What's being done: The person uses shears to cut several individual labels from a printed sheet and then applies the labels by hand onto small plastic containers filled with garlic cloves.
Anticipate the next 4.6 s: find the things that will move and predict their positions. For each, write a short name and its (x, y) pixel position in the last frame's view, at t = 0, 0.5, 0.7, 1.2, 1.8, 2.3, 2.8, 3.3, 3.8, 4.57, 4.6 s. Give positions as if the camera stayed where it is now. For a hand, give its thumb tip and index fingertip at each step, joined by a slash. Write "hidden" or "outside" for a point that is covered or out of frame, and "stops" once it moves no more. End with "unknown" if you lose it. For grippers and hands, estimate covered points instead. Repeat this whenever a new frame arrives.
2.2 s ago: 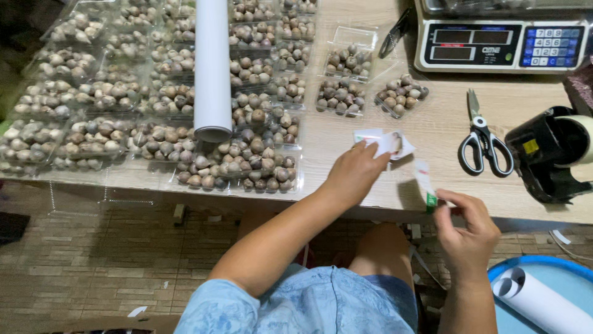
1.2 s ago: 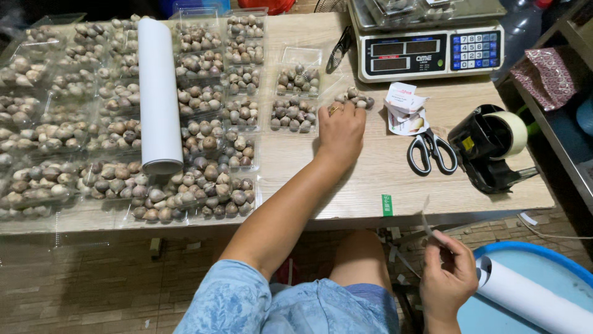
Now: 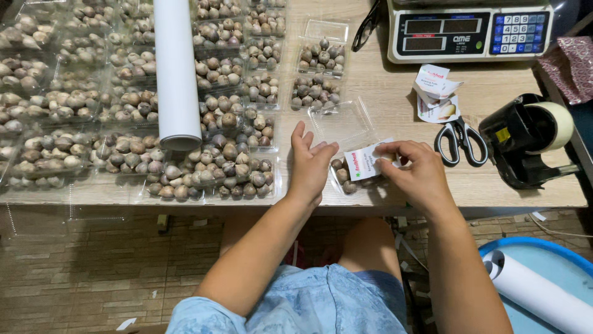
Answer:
clear plastic garlic container: (359, 173) (369, 161) (368, 161) (369, 165) (369, 167) (369, 164) (368, 165) (372, 167) (375, 176) stops
printed garlic label: (367, 161) (366, 154) (370, 156) (370, 159) (370, 163) (371, 161) (370, 162) (376, 163) (377, 170) (372, 176) (372, 176)
piece of clear tape: hidden hidden hidden hidden hidden (567, 174) (559, 171) (508, 210) (436, 225) (394, 182) (394, 182)
left hand: (335, 145)/(298, 125) (371, 171)/(372, 157) (371, 185)/(373, 167) (368, 193)/(376, 175) (369, 196)/(377, 178) (369, 195)/(378, 177) (369, 195)/(378, 177) (370, 182)/(378, 170) (378, 206)/(398, 175) (378, 202)/(396, 156) (378, 204)/(396, 158)
right hand: (379, 161)/(379, 150) (371, 164)/(374, 152) (402, 161)/(407, 152) (558, 158)/(559, 163) (569, 141)/(584, 160) (590, 160)/(586, 164) (566, 172)/(568, 178) (520, 212)/(525, 210) (444, 234)/(478, 211) (397, 184)/(480, 181) (398, 184)/(480, 180)

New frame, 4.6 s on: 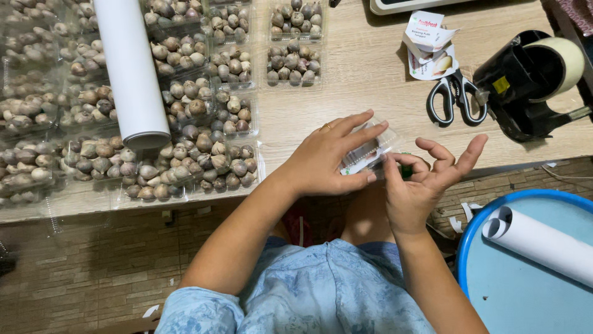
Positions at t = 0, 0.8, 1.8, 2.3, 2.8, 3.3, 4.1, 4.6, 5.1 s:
clear plastic garlic container: (364, 148) (367, 156) (365, 156) (368, 150) (379, 78) (376, 58) stops
clear plastic garlic container: (293, 65) (293, 65) (293, 65) (293, 65) (293, 65) (292, 59) (332, 129) (333, 127) (342, 135)
clear plastic garlic container: (296, 19) (296, 19) (296, 19) (296, 19) (296, 19) (296, 19) (319, 81) stops
printed garlic label: (362, 151) (367, 152) (366, 151) (366, 144) (384, 77) (381, 53) stops
piece of clear tape: (387, 154) (378, 185) (373, 184) (375, 172) hidden hidden hidden hidden hidden
left hand: (371, 180)/(386, 128) (357, 200)/(391, 152) (358, 202)/(391, 153) (369, 192)/(388, 140) (421, 99)/(379, 56) (311, 76)/(314, 74) (311, 113)/(313, 102) (310, 109)/(309, 101) (299, 96)/(305, 96)
right hand: (392, 155)/(481, 142) (386, 188)/(435, 161) (375, 190)/(378, 185) (377, 173)/(375, 178) (403, 188)/(406, 171) (366, 130)/(369, 106) (366, 137)/(371, 123) (365, 137)/(366, 123) (378, 141)/(377, 125)

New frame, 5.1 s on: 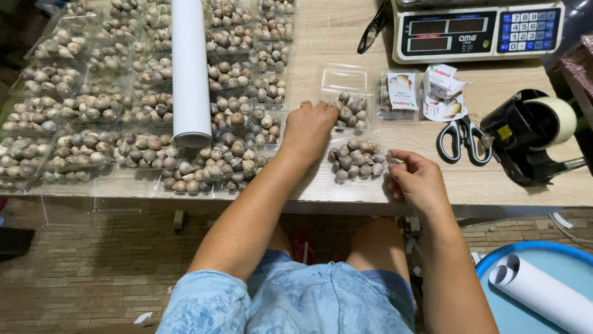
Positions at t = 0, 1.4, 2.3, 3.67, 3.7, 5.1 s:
clear plastic garlic container: (358, 160) (370, 189) (345, 174) (357, 178) (357, 178) (366, 166)
clear plastic garlic container: (346, 110) (322, 105) stops
printed garlic label: hidden hidden (431, 98) (366, 176) (366, 176) (368, 168)
left hand: (323, 121)/(329, 122) (335, 144)/(334, 128) (324, 139)/(328, 129) (361, 217)/(367, 182) (362, 220)/(368, 184) (374, 205)/(385, 176)
right hand: (390, 169)/(391, 155) (405, 201)/(408, 186) (436, 114)/(441, 114) (371, 204)/(378, 202) (375, 205)/(385, 203) (571, 142)/outside

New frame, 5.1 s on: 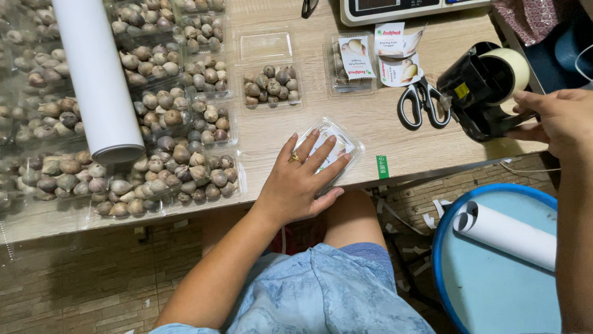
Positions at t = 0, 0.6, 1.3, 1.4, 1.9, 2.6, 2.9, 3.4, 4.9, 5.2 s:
clear plastic garlic container: (326, 153) (327, 152) (327, 151) (328, 156) (329, 150) (329, 151) (332, 159) (345, 169) stops
printed garlic label: (329, 150) (329, 151) (328, 147) (329, 150) (331, 145) (330, 145) (333, 155) (347, 165) stops
piece of clear tape: hidden (524, 121) (514, 128) (502, 137) (427, 196) (353, 150) (358, 163) (357, 188) (346, 193) (349, 200)
left hand: (341, 189)/(347, 157) (341, 190)/(348, 157) (343, 194)/(347, 155) (345, 197)/(347, 153) (335, 175)/(353, 143) (339, 187)/(352, 143) (328, 202)/(356, 155) (334, 211)/(371, 168) stops
right hand: (515, 91)/(539, 105) (539, 114)/(536, 115) (520, 123)/(526, 127) (528, 130)/(531, 131) (437, 194)/(460, 164) (356, 147)/(409, 114) (363, 161)/(422, 128) (363, 183)/(434, 162) (347, 196)/(379, 169) (354, 199)/(381, 178)

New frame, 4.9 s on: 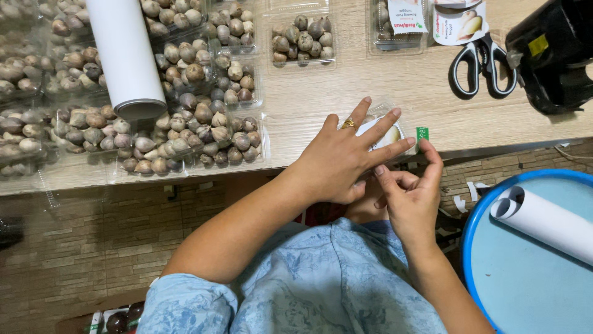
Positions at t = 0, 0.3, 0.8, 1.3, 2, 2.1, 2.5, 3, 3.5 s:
clear plastic garlic container: (380, 138) (379, 140) (379, 141) (387, 141) outside outside stops
clear plastic garlic container: (302, 40) (302, 40) (302, 40) (302, 40) (298, 40) (302, 40) (308, 47) (356, 117) (356, 121)
printed garlic label: (382, 134) (381, 136) (380, 135) (385, 131) outside stops
printed garlic label: hidden hidden hidden hidden hidden hidden (448, 26) (458, 17) (421, 89)
piece of clear tape: (378, 167) (380, 175) (380, 172) (402, 158) hidden hidden hidden hidden hidden
left hand: (363, 181)/(414, 141) (364, 185)/(412, 141) (366, 181)/(411, 140) (384, 197)/(407, 124) (310, 85)/(315, 72) (305, 71)/(310, 63) (309, 80)/(316, 66) (389, 154)/(383, 154) (365, 146)/(363, 116)
right hand: (379, 170)/(419, 143) (387, 174)/(421, 153) (381, 179)/(380, 174) (401, 161)/(402, 166) (437, 6)/(438, 11) (430, 0)/(433, 3) (436, 52)/(451, 21) (461, 27)/(463, 24) (434, 103)/(451, 77)

